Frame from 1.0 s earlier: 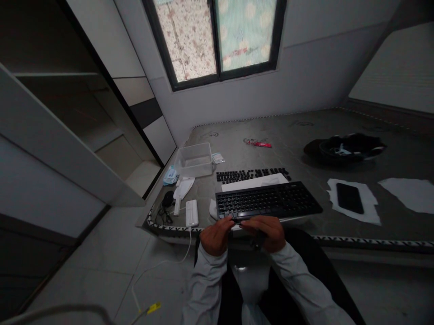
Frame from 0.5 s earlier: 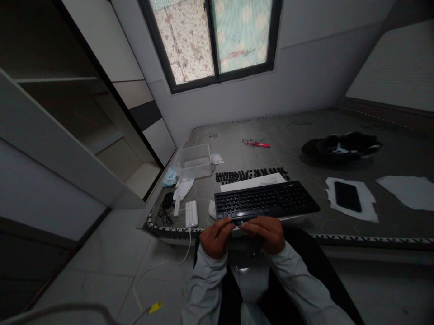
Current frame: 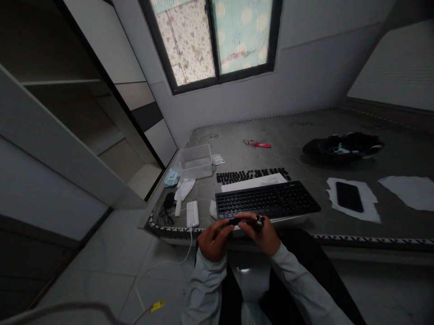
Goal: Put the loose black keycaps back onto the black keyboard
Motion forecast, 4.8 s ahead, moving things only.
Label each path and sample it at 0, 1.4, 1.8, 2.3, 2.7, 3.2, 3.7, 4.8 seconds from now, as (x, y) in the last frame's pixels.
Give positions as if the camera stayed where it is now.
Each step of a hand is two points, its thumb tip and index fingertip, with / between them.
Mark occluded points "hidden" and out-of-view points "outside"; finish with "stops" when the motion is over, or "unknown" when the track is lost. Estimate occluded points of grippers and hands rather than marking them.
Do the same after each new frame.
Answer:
left hand: (227, 230)/(233, 227) (231, 223)/(227, 215) (232, 224)/(227, 217) (232, 224)/(226, 216) (228, 222)/(225, 215) (231, 225)/(226, 217) (228, 226)/(227, 224) (233, 222)/(229, 223)

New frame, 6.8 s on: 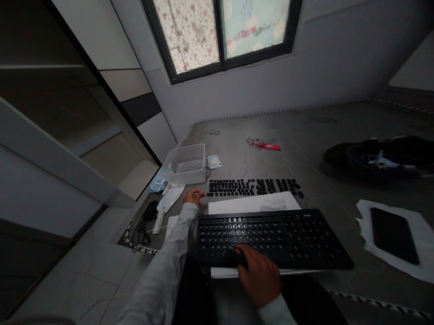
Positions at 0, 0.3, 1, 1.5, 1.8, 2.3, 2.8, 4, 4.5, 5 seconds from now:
black keyboard: (270, 239) (265, 240) (265, 239) (278, 242) (280, 244) (276, 270) (278, 268) (279, 267) stops
black-handled prying tool: (241, 258) (269, 252) (345, 262) (371, 284) (383, 293) (335, 304) (213, 279) (200, 250) (205, 246) (208, 252)
long black keycap: (202, 196) (211, 195) stops
left hand: (204, 192)/(203, 194) (191, 222)/(192, 222) (209, 257)/(212, 252) unknown
right hand: (244, 258)/(236, 249) (274, 254)/(268, 239) (334, 259)/(344, 263) (356, 279)/(375, 279) (367, 286)/(388, 291) (312, 286)/(301, 277) (215, 262)/(218, 262) (190, 251)/(195, 250) (194, 249)/(200, 247) (195, 249)/(200, 249)

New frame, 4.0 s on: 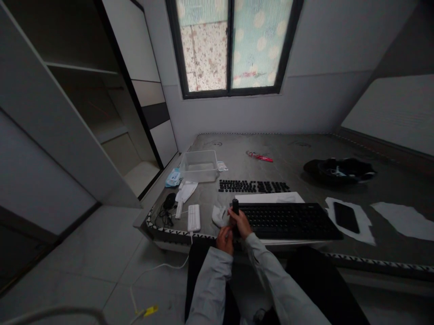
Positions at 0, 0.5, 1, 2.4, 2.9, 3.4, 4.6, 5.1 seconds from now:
black-handled prying tool: (235, 211) (237, 210) (239, 214) hidden (245, 228) (249, 224) (243, 218) (243, 209)

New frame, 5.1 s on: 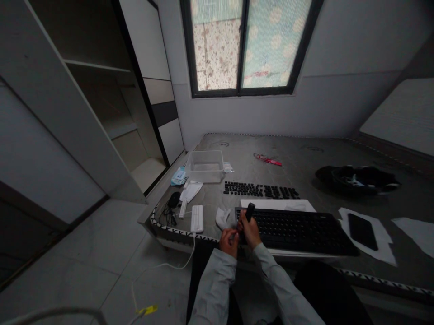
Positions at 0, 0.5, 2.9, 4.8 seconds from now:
black keyboard: (294, 231) (294, 231) (297, 231) (302, 227)
black-handled prying tool: (249, 214) (250, 221) (317, 253) (313, 254)
right hand: (241, 213)/(241, 218) (242, 216)/(242, 224) (308, 247)/(311, 256) (306, 240)/(309, 252)

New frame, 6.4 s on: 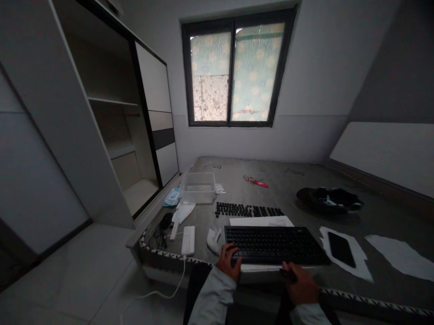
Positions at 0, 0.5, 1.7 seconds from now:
black-handled prying tool: (290, 274) (290, 270) (240, 242)
right hand: (283, 266)/(286, 271) (284, 263)/(288, 271) (240, 228)/(243, 236)

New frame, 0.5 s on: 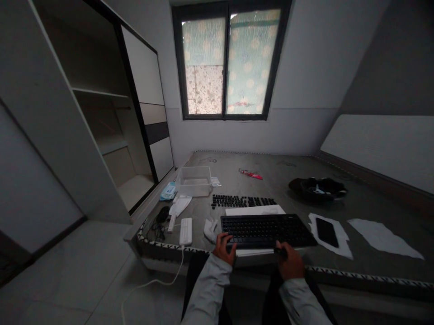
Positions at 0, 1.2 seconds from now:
black-handled prying tool: (281, 253) (236, 230)
right hand: (276, 246)/(280, 254) (236, 217)/(239, 224)

